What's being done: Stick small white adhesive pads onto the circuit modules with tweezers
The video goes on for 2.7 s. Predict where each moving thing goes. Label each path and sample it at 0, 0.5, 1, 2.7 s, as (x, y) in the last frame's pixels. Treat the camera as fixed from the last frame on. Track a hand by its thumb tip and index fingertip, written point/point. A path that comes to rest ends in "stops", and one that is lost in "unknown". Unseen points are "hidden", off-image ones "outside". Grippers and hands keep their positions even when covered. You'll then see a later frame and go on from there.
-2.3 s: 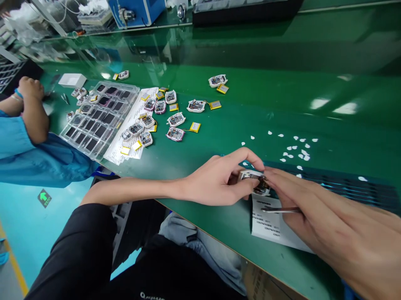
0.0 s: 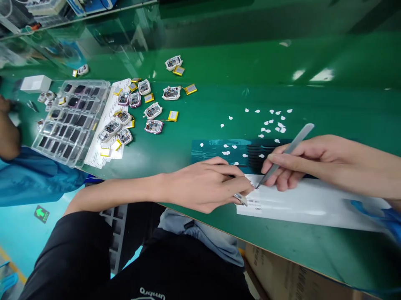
metal tweezers: (285, 155) (301, 139) hidden (324, 153)
white circuit module with battery: (241, 197) (241, 201) (244, 179) (240, 157)
left hand: (242, 200)/(243, 193) (244, 205)/(247, 203) (248, 197)/(260, 173) (240, 158)/(237, 156)
right hand: (265, 161)/(267, 182) (278, 140)/(276, 164) unknown

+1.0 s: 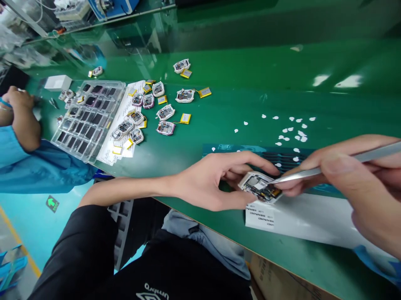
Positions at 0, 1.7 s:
white circuit module with battery: (260, 187) (257, 165)
left hand: (264, 207)/(278, 182) (258, 165)/(253, 163)

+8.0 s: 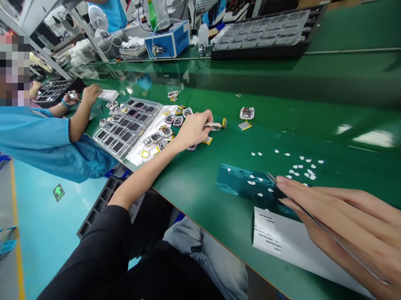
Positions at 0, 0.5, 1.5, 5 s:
metal tweezers: (333, 219) (340, 218) (278, 207) hidden
white circuit module with battery: (213, 127) (245, 147) (258, 186) (255, 186)
left hand: (209, 128)/(211, 124) (261, 148)/(252, 147) (265, 182)/(272, 189) (260, 191)/(259, 185)

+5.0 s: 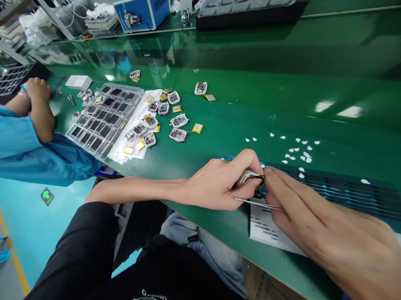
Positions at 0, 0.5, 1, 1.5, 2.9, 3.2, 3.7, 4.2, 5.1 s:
metal tweezers: hidden (301, 189) (310, 190) (340, 192) (354, 189) (338, 182) (332, 181) (340, 178) (332, 178)
white circuit module with battery: (251, 179) (251, 185) (261, 189) hidden (258, 198) (259, 202) (258, 202) (259, 202) (258, 198)
small white adhesive pad: hidden hidden hidden hidden (280, 203) (261, 202) hidden hidden hidden
left hand: (256, 185)/(255, 178) (261, 191)/(257, 186) (266, 198)/(265, 185) (247, 215)/(243, 216) (269, 208)/(280, 202) (264, 217)/(275, 204) (263, 216)/(281, 202) (265, 217)/(274, 204) (264, 214)/(278, 196)

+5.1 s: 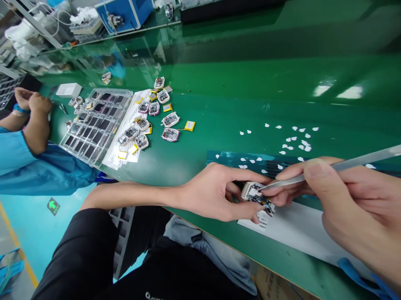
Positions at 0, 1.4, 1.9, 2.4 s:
white circuit module with battery: (256, 194) hidden hidden (294, 195)

